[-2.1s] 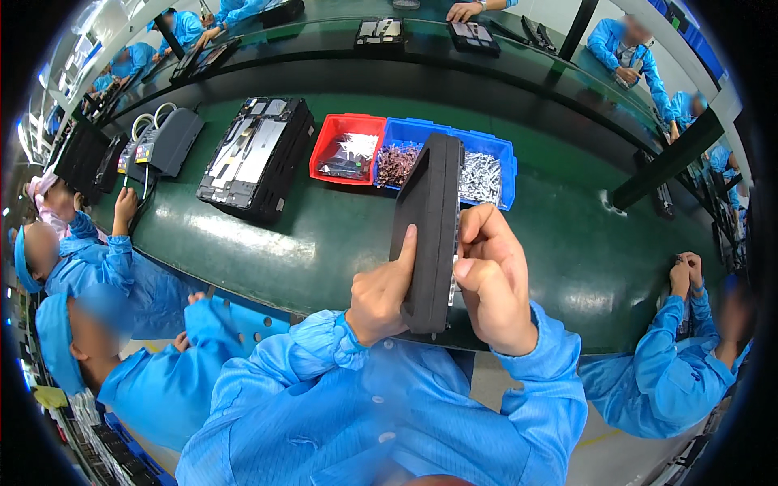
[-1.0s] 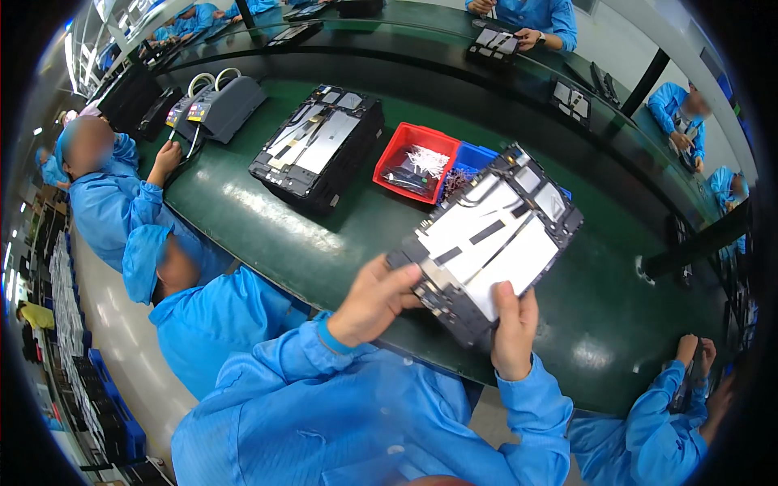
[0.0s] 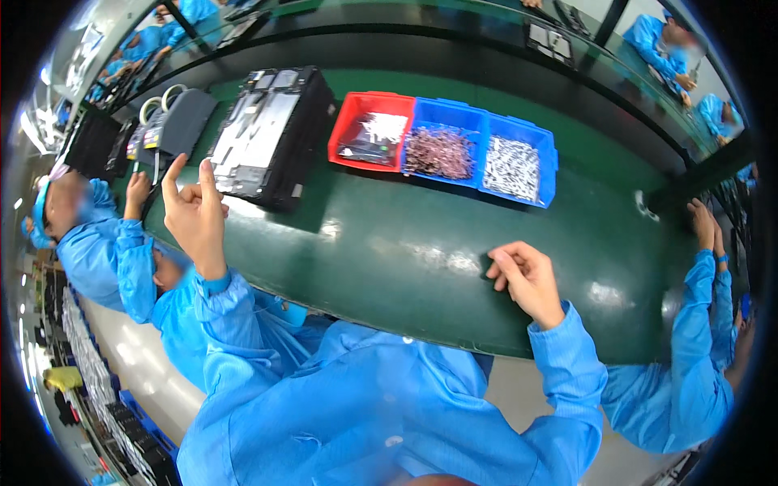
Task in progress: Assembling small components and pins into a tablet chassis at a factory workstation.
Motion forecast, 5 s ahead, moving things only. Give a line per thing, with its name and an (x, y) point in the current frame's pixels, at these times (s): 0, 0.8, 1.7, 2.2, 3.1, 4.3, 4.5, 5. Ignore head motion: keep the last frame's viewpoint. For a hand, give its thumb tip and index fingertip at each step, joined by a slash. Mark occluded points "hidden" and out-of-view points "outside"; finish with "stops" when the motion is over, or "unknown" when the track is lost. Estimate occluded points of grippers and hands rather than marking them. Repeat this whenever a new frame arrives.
thin pinkish strip component: hidden (416, 169) (408, 148) (474, 243) (483, 245) (481, 233) (495, 240) (518, 250)
left hand: (214, 166)/(194, 162) (415, 177)/(413, 162) (406, 152)/(404, 148) (468, 241)/(475, 234) (471, 251)/(480, 227) (462, 229)/(465, 223) (473, 232)/(475, 227) (502, 242)/(506, 241)
right hand: (498, 255)/(493, 259) (495, 227)/(494, 234) (496, 227)/(495, 233) (473, 257)/(480, 246) (481, 248)/(489, 246) (492, 247)/(498, 245) (561, 204)/(551, 211) (582, 168)/(571, 178)

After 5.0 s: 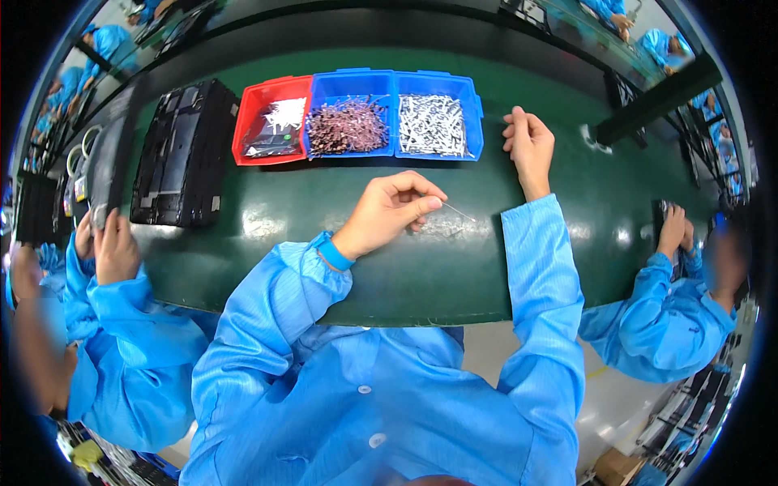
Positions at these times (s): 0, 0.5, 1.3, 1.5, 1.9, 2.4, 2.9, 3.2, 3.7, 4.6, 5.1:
black tablet chassis with silver panels: (624, 103) (624, 103) (624, 103) (624, 103) (624, 103) (624, 103) (624, 103) (624, 103) (624, 103) (570, 77) (512, 242)
thin pinkish strip component: (457, 210) (452, 222) (447, 208) (449, 206) (448, 205) (448, 207) (449, 207) (450, 207) (457, 210) (467, 215) (452, 236)
left hand: (437, 205)/(442, 203) (431, 213)/(437, 213) (425, 200)/(432, 201) (426, 199)/(433, 199) (426, 199)/(432, 199) (427, 200)/(434, 199) (426, 200)/(434, 200) (427, 200)/(433, 202) (433, 203)/(439, 203) (444, 210)/(448, 208) (425, 235)/(429, 229)
right hand: (517, 109)/(507, 121) (515, 113)/(505, 124) (511, 115)/(502, 127) (511, 115)/(502, 126) (511, 115)/(502, 128) (512, 115)/(502, 127) (512, 114)/(502, 126) (512, 115)/(503, 126) (543, 109)/(545, 110) (577, 97)/(562, 96) (522, 311)/(476, 325)

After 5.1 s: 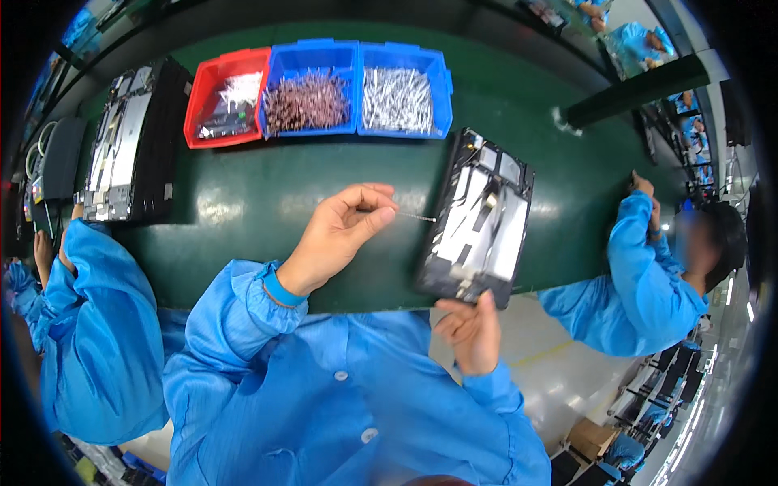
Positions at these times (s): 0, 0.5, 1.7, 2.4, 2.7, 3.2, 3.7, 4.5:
black tablet chassis with silver panels: (479, 221) (423, 268) (381, 267) stops
thin pinkish strip component: (416, 216) (414, 254) (346, 244) (335, 223) (334, 225) (332, 225) (331, 228) hidden
left hand: (387, 215)/(391, 209) (399, 258)/(398, 251) (331, 247)/(333, 234) (323, 224)/(322, 222) (325, 225)/(322, 225) (322, 227)/(318, 226) (324, 228)/(319, 226) (339, 226)/(327, 219)
right hand: (490, 290)/(443, 305) (496, 276)/(504, 256) (363, 255)/(359, 244) (353, 233)/(357, 230) (353, 234)/(355, 231) (351, 235)/(352, 230) (351, 236)/(357, 235) (381, 128)/(389, 125)

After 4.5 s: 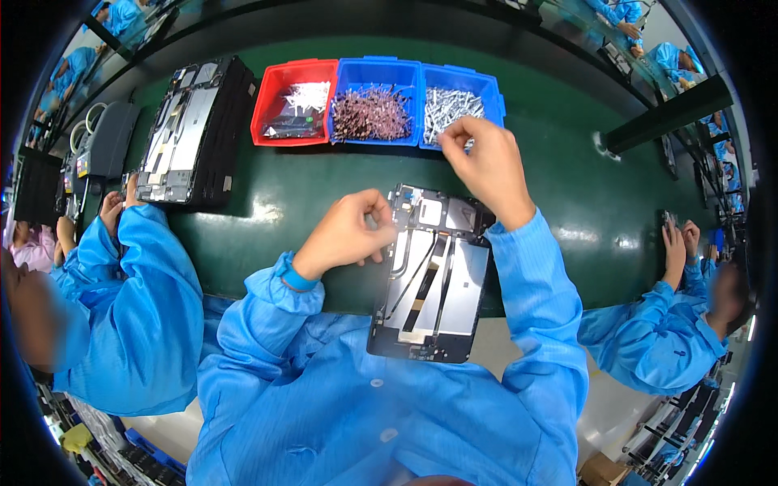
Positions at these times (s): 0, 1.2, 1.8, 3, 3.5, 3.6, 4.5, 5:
black tablet chassis with silver panels: (430, 275) (430, 275) (430, 275) (430, 275) (426, 279) (416, 255) (394, 193) (401, 204)
small white button strip: (447, 137) (428, 194) (436, 197) (476, 235) (485, 233) (517, 229) (441, 272) (443, 285)
left hand: (396, 233)/(385, 225) (420, 195)/(418, 185) (427, 229)/(437, 215) (381, 263)/(369, 229) (423, 279)/(424, 263) (414, 280)/(414, 246) (399, 257)/(384, 222) (401, 258)/(381, 206)
right hand: (443, 144)/(450, 142) (436, 195)/(437, 194) (442, 196)/(436, 200) (475, 241)/(479, 234) (492, 235)/(496, 235) (521, 227)/(526, 229) (448, 272)/(452, 269) (452, 284)/(452, 280)

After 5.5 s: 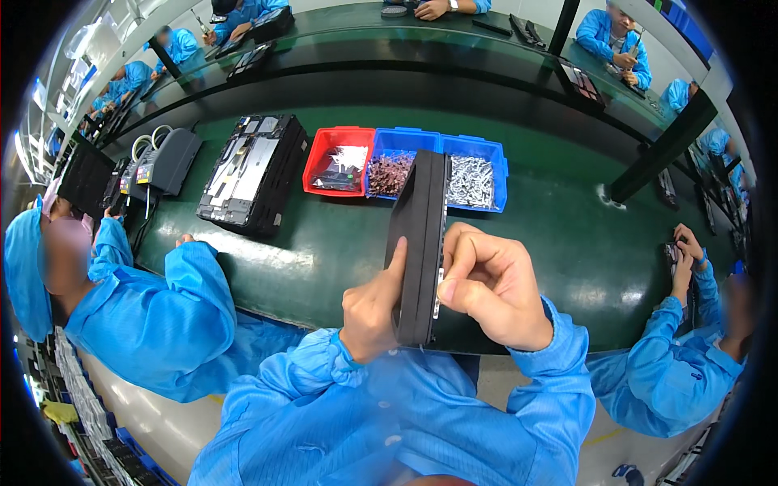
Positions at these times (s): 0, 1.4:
black tablet chassis with silver panels: (418, 248) (368, 224)
left hand: (416, 290)/(405, 255) (383, 266)/(369, 240)
right hand: (446, 290)/(445, 292) (502, 244)/(507, 222)

